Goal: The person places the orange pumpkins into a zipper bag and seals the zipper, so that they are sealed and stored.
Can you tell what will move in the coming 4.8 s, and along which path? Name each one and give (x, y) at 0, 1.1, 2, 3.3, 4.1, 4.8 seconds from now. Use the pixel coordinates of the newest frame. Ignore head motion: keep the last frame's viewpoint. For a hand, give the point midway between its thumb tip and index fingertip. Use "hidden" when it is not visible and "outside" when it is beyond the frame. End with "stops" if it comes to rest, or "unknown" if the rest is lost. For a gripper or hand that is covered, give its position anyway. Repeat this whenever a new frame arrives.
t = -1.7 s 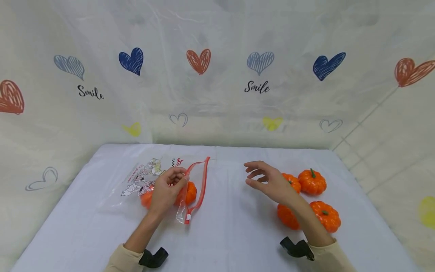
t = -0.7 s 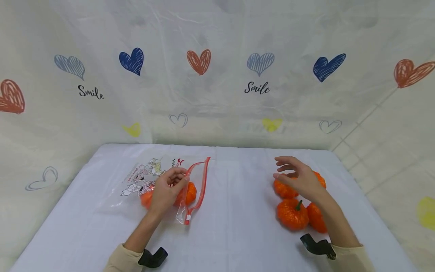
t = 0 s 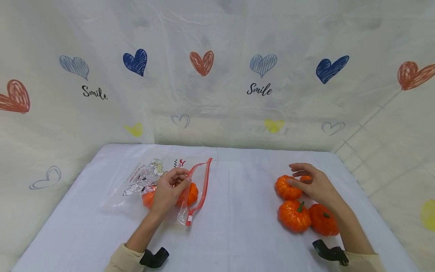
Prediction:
small orange pumpkin: (288, 187) (288, 189) (283, 187) (274, 183) (270, 178) (263, 178)
right hand: (295, 173) (298, 181) (290, 183) (281, 183) (279, 177) (273, 178)

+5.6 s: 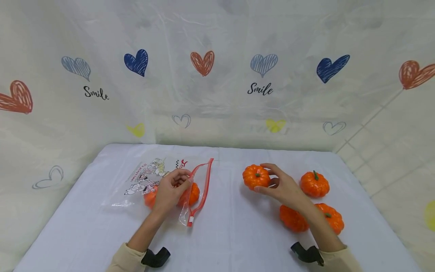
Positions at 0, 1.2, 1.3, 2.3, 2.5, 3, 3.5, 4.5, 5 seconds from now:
small orange pumpkin: (256, 178) (238, 184) (236, 185) (221, 187) (219, 187) (215, 186) (212, 189) (200, 196) (197, 198)
right hand: (264, 177) (247, 185) (246, 186) (230, 187) (229, 187) (226, 187) (222, 188) (211, 195) (208, 198)

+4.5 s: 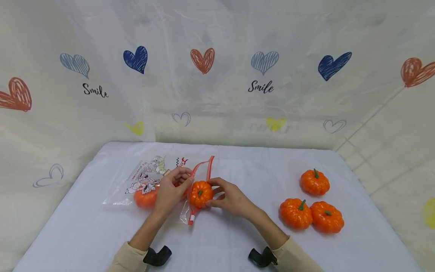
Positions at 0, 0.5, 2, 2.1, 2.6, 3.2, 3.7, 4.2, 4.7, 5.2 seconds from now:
small orange pumpkin: (200, 194) (197, 197) (188, 199) (187, 199) stops
right hand: (211, 194) (208, 196) (201, 198) (201, 198) (197, 199) (207, 194) (222, 189) (236, 187) (249, 186) (259, 184)

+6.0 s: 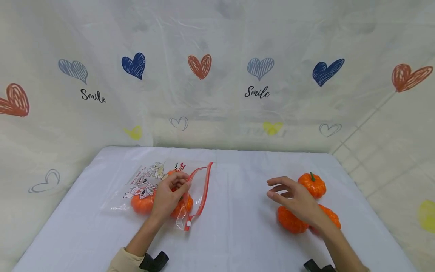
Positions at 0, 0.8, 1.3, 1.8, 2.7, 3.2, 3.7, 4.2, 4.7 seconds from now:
orange pumpkin with green stem: (293, 218) (293, 218) (293, 218) (293, 218) (285, 213) (276, 209) (272, 209) (266, 209) (260, 208)
right hand: (274, 189) (291, 189) (298, 194) (302, 204) (291, 210) (281, 206) (277, 205) (274, 209) (270, 210)

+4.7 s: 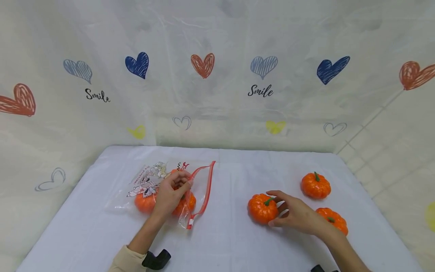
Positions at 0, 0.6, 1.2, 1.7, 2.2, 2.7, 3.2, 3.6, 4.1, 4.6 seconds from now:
orange pumpkin with green stem: (262, 209) (254, 202) (239, 199) (228, 197) (222, 195) (214, 198) (211, 199) (209, 201) (203, 199) (199, 199)
right hand: (273, 210) (264, 205) (250, 201) (239, 199) (232, 198) (225, 200) (220, 199) (218, 201) (212, 199) (209, 198)

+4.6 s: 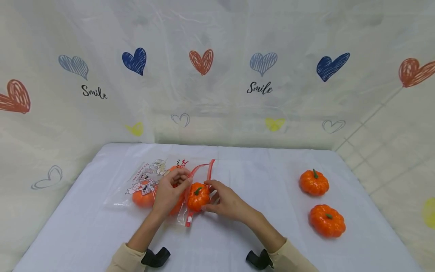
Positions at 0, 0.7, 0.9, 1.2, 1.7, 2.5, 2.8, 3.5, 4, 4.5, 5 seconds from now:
orange pumpkin with green stem: (198, 197) (192, 200) (191, 200) (188, 201) (183, 203) (181, 204) (183, 201) stops
right hand: (208, 196) (204, 199) (203, 199) (201, 199) (198, 202) (196, 205) (199, 205) (221, 194) (240, 190) (253, 188) (268, 185)

